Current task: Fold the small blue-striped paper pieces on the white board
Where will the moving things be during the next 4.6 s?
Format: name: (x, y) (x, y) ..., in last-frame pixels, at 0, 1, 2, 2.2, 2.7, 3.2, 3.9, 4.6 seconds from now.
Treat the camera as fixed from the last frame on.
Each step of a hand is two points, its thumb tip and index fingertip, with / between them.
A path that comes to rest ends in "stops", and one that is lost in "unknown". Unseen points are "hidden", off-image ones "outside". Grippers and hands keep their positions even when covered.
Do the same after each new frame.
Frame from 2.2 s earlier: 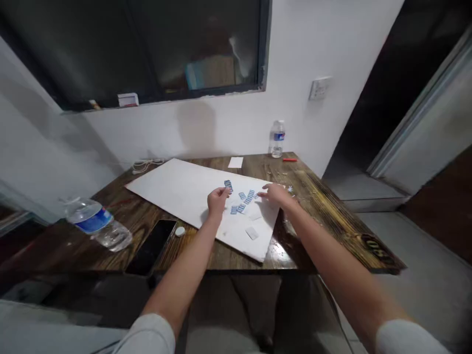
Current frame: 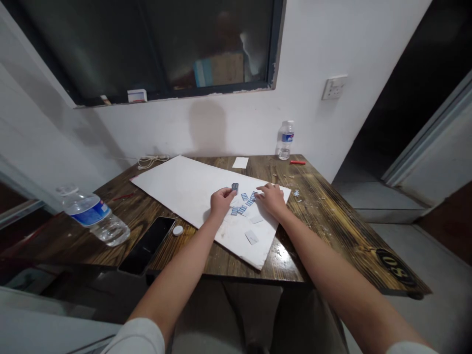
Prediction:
bunch of blue-striped paper pieces: (235, 188) (244, 194) (238, 189) (238, 189) (241, 189) (240, 190) (242, 192) (239, 190)
blue-striped paper piece: (249, 203) (249, 203) (250, 204) (246, 194) (244, 190) (248, 193) (253, 199) (254, 202)
left hand: (236, 192)/(235, 192) (244, 198)/(243, 198) (238, 193)/(238, 194) (239, 193)/(238, 195) stops
right hand: (257, 194)/(257, 190) (247, 192)/(249, 195) (250, 205)/(251, 200) (249, 194)/(251, 195) (243, 194)/(244, 198) (247, 188)/(249, 189) (247, 204)/(252, 200) (248, 210)/(251, 209)

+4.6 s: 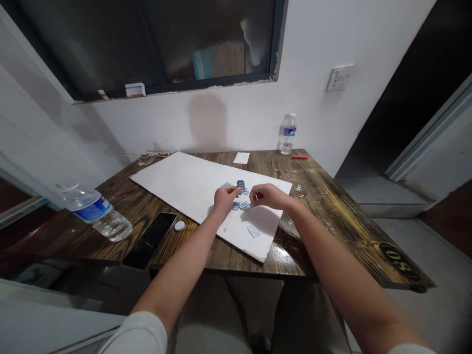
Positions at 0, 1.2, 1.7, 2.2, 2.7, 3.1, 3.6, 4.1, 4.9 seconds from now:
bunch of blue-striped paper pieces: (240, 185) (247, 189) (238, 184) (236, 184) (238, 183) (242, 184) (244, 186) (219, 178) (212, 183)
white-backed paper piece: (253, 231) (253, 231) (253, 230) (246, 202) (246, 195) (249, 186) (247, 188) hidden hidden
left hand: (243, 188)/(241, 191) (247, 191)/(245, 195) (238, 186)/(238, 189) (236, 185)/(236, 188) (237, 185)/(238, 188) (241, 186)/(241, 189) (244, 186)/(243, 190) (219, 179)/(221, 181) (213, 183)/(213, 185)
right hand: (250, 206)/(252, 204) (249, 201)/(248, 198) (256, 237)/(251, 228) (242, 211)/(245, 204) (245, 199)/(244, 198) (248, 185)/(250, 180) (248, 184)/(253, 189) (261, 175)/(259, 181) (259, 189)/(257, 191)

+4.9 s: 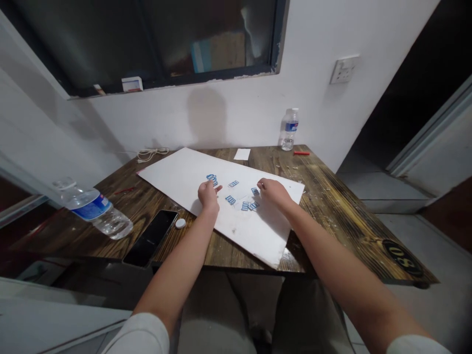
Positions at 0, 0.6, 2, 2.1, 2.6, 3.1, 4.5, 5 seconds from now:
bunch of blue-striped paper pieces: (212, 180) (218, 179) (218, 180) (218, 180) (217, 180) (217, 180) (245, 182) (243, 182)
left hand: (213, 180)/(213, 182) (217, 180)/(219, 182) (217, 180)/(219, 183) (217, 180)/(219, 183) (217, 181)/(218, 183) (217, 181)/(219, 183) (247, 184)/(243, 188) (244, 183)/(242, 186)
right hand: (260, 185)/(258, 188) (247, 199)/(241, 190) (249, 211)/(245, 199) (250, 212)/(246, 203) (248, 208)/(247, 205) (250, 194)/(250, 195) (249, 181)/(253, 183) (248, 182)/(252, 184)

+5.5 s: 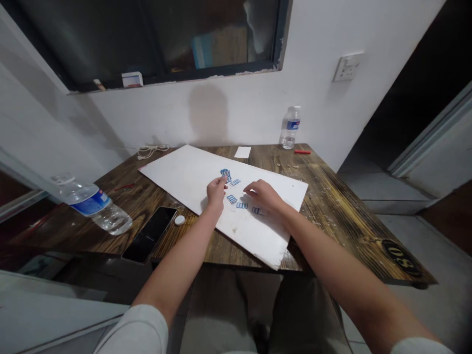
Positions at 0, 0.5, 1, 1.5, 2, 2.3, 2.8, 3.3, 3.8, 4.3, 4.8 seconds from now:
right hand: (249, 192)/(243, 193) (248, 196)/(241, 185) (249, 188)/(246, 181) (258, 172)/(249, 189) (247, 201)/(239, 199) (247, 203)/(241, 202) (246, 204)/(248, 208) (248, 204)/(243, 203) stops

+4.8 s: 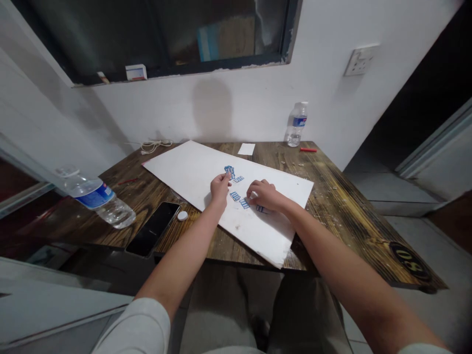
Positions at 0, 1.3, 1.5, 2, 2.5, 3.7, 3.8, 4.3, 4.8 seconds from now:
bunch of blue-striped paper pieces: (229, 172) (246, 175) (249, 175) (240, 172) (237, 172) (254, 184) (252, 183) (250, 180) (249, 179)
blue-striped paper piece: (253, 196) (249, 178) hidden hidden hidden hidden hidden hidden hidden
blue-striped paper piece: hidden hidden hidden hidden (264, 203) (257, 184) hidden hidden hidden
left hand: (231, 173)/(231, 178) (246, 176)/(245, 181) (251, 179)/(248, 183) (242, 174)/(240, 177) (240, 174)/(238, 177) (256, 187)/(251, 190) (255, 185)/(250, 189) (252, 181)/(247, 186) (251, 181)/(246, 186)
right hand: (251, 201)/(248, 198) (250, 179)/(256, 179) (251, 179)/(257, 179) (256, 202)/(257, 197) (271, 212)/(269, 205) (255, 183)/(256, 187) (259, 186)/(259, 184) (294, 206)/(286, 197) (295, 205)/(290, 202)

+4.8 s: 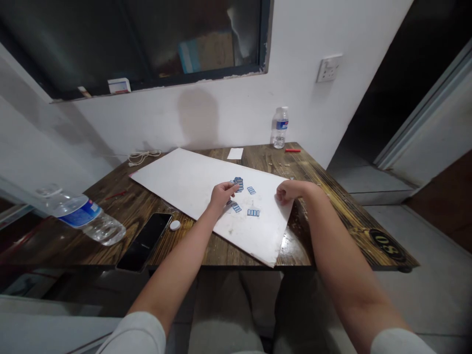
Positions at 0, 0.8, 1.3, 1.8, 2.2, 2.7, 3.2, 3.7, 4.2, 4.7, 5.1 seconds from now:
bunch of blue-striped paper pieces: (238, 184) (238, 183) (235, 182) (235, 181) (221, 178) (219, 178) (219, 178) (220, 178) (232, 181) (228, 180) (228, 180)
blue-striped paper piece: (280, 198) (279, 197) (249, 179) (238, 184) hidden hidden hidden hidden hidden hidden hidden
blue-striped paper piece: hidden hidden hidden hidden hidden hidden (236, 207) (237, 206) (238, 193) (244, 193) (246, 194)
left hand: (241, 185)/(236, 191) (240, 185)/(236, 190) (237, 183)/(234, 189) (238, 182)/(236, 188) (222, 177)/(222, 183) (220, 178)/(221, 184) (221, 178)/(220, 184) (221, 178)/(221, 184) (234, 181)/(231, 186) (229, 180)/(228, 185) (228, 180)/(227, 185)
right hand: (285, 205)/(280, 203) (284, 204)/(280, 200) (249, 180)/(251, 183) (240, 187)/(236, 188) (231, 213)/(227, 206) (229, 212)/(233, 214) (232, 213)/(232, 211) (233, 208)/(233, 211) (243, 187)/(244, 191) (246, 186)/(247, 190) (252, 191)/(251, 188)

